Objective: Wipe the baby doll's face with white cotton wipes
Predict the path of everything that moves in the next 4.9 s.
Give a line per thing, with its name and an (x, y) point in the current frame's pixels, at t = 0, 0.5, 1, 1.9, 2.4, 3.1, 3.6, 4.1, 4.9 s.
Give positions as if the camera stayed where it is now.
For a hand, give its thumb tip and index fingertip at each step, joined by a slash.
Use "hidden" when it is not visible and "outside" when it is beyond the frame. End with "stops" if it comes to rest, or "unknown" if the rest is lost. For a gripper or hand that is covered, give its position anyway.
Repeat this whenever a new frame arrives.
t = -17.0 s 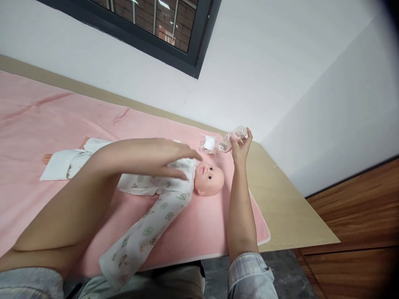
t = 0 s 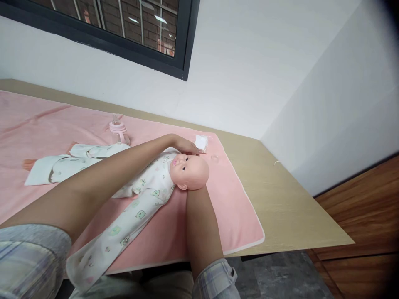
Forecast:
white cotton wipe: (201, 142) (201, 142) (201, 142) (201, 142) (201, 148) (180, 153) (173, 163) (172, 166) (173, 160)
left hand: (203, 157)/(198, 165) (208, 161)/(208, 164) (207, 166)/(208, 168) (193, 142)/(192, 139) (200, 148)/(199, 147) (187, 151)/(180, 148) (179, 167)/(181, 168) (178, 167)/(184, 169) (178, 162)/(182, 163)

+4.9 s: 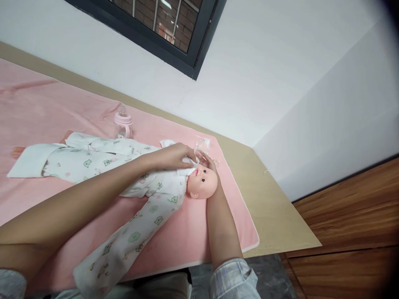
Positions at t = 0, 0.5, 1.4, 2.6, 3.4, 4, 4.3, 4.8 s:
white cotton wipe: (189, 164) (193, 165) (195, 170) (190, 169) (189, 169) (192, 165) (193, 164) (195, 163)
left hand: (192, 166)/(195, 167) (192, 165)/(198, 169) (192, 165)/(199, 176) (190, 168)/(192, 169) (190, 170)/(193, 171) (191, 166)/(193, 167) (193, 166)/(195, 166) (194, 163)/(196, 165)

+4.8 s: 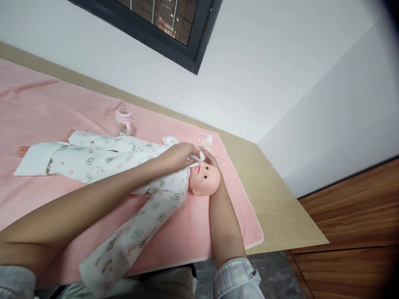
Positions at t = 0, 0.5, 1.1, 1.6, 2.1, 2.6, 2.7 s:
white cotton wipe: (196, 159) (198, 165) (198, 163) (192, 144) (188, 144) (202, 145) (207, 144)
left hand: (195, 160)/(198, 162) (196, 164)/(201, 167) (197, 163)/(200, 166) (188, 144)/(190, 144) (189, 145)/(187, 145) (175, 128)/(174, 124) (166, 118)/(165, 117)

